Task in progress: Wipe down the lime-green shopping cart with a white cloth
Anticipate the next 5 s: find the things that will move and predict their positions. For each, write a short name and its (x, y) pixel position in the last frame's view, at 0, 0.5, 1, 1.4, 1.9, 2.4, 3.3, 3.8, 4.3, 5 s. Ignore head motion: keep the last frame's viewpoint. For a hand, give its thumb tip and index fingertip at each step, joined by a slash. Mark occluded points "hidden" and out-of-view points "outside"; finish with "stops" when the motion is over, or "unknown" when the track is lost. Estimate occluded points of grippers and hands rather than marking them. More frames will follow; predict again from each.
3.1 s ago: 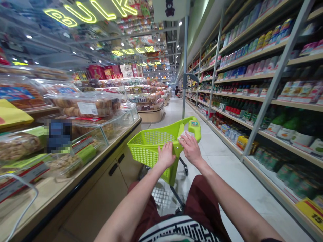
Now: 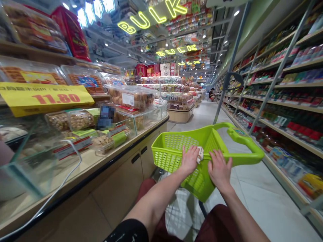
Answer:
white patterned cloth: (200, 155) (180, 152) (171, 151) (170, 150) (168, 150) (162, 149) (170, 150) (186, 154) (172, 150) (195, 153)
left hand: (197, 158)/(200, 149) (177, 156)/(182, 148) (167, 155)/(172, 147) (166, 153)/(170, 147) (164, 151)/(169, 147) (160, 151)/(164, 146) (168, 153)/(172, 147) (183, 157)/(188, 150) (170, 152)/(173, 147) (192, 156)/(196, 150)
right hand: (212, 161)/(209, 153) (202, 164)/(199, 157) (195, 166)/(193, 157) (195, 166)/(193, 157) (195, 165)/(193, 157) (195, 165)/(192, 158) (199, 165)/(196, 157) unknown

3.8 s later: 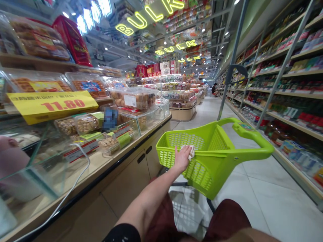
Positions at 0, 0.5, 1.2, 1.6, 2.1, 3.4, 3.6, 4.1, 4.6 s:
white patterned cloth: (191, 152) (176, 149) (199, 151) (235, 153) (234, 155) (248, 150) (245, 150) (249, 146) (234, 162)
left hand: (188, 155)/(193, 148) (175, 151)/(178, 146) (197, 153)/(201, 147) (231, 155)/(237, 147) (230, 158)/(236, 149) (212, 176)/(214, 163) (205, 176)/(206, 167) (204, 178)/(204, 168) (206, 184)/(209, 172)

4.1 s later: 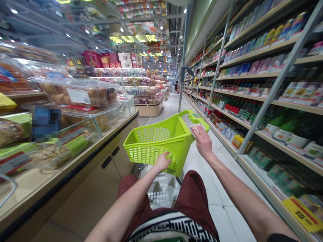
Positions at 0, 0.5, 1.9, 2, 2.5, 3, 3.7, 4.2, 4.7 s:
white patterned cloth: (195, 128) (188, 142) (173, 156) (174, 156) (193, 133) (194, 133) (175, 137) (167, 146) (161, 157)
left hand: (170, 161)/(170, 153) (172, 165)/(173, 155) (176, 166)/(176, 162) (178, 163)/(177, 162) (167, 163)/(167, 153) (167, 167)/(168, 155) (166, 168)/(168, 155) (160, 164)/(160, 151) (150, 168)/(150, 155)
right hand: (198, 137)/(192, 130) (196, 148)/(189, 141) (176, 166)/(173, 151) (177, 164)/(174, 151) (196, 141)/(190, 134) (196, 142)/(190, 134) (177, 144)/(171, 139) (169, 153)/(163, 148) (161, 164)/(154, 162)

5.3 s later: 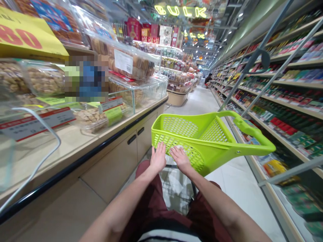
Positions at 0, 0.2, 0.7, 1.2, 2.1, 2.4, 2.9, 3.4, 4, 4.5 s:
white patterned cloth: (176, 150) (169, 134) (159, 133) (163, 140) (187, 143) (190, 149) (199, 148) (214, 151) (232, 149) (256, 141)
left hand: (163, 158)/(165, 145) (160, 155)/(161, 141) (151, 154)/(151, 141) (151, 154)/(151, 142) (170, 157)/(173, 143) (175, 158)/(177, 144) (183, 159)/(186, 145) (195, 162)/(200, 148) (201, 161)/(206, 148) (193, 149)/(194, 135)
right hand: (174, 156)/(169, 153) (167, 144)/(161, 139) (155, 143)/(150, 139) (159, 150)/(155, 146) (183, 152)/(177, 146) (187, 158)/(181, 151) (195, 159)/(189, 152) (211, 162)/(205, 154) (230, 160)/(222, 151) (255, 149)/(249, 138)

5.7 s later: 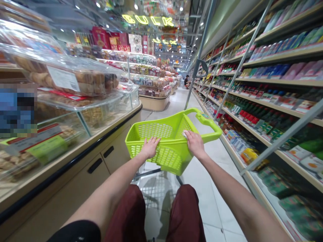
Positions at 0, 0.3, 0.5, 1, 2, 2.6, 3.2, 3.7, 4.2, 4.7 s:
white patterned cloth: (186, 134) (182, 131) (181, 130) (178, 134) (179, 170) (172, 163) (162, 168) (174, 177) (173, 184) (170, 171)
left hand: (153, 150)/(159, 139) (153, 146)/(158, 135) (153, 146)/(158, 134) (165, 138)/(165, 130) (176, 168)/(173, 167) (161, 164)/(161, 148) (155, 160)/(159, 161) (168, 173)/(169, 173) unknown
right hand: (189, 139)/(185, 131) (184, 136)/(181, 129) (185, 137)/(180, 129) (182, 141)/(178, 133) (188, 162)/(188, 165) (173, 154)/(170, 155) (171, 158)/(167, 160) (173, 165)/(172, 162) (185, 169)/(185, 156) (188, 166)/(185, 164)

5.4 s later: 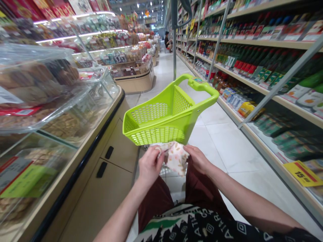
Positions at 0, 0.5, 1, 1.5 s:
white patterned cloth: (174, 157) (178, 145) (167, 149) (171, 144)
left hand: (164, 156)/(164, 155) (173, 162)/(170, 154) (170, 148)/(168, 143) (174, 146)/(178, 144)
right hand: (183, 147)/(183, 152) (184, 145)/(184, 145) (176, 149)/(175, 145) (180, 148)/(171, 137)

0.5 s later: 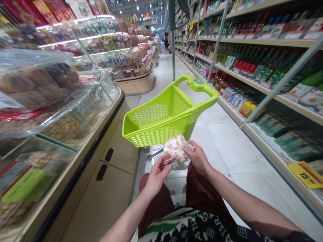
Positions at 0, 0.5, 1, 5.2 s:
white patterned cloth: (177, 148) (166, 152) (170, 146) (152, 120)
left hand: (172, 166)/(169, 157) (169, 151)/(167, 146) (173, 149)/(177, 146) (152, 125)/(151, 118)
right hand: (182, 148)/(183, 147) (174, 152)/(174, 147) (179, 150)/(170, 139) unknown

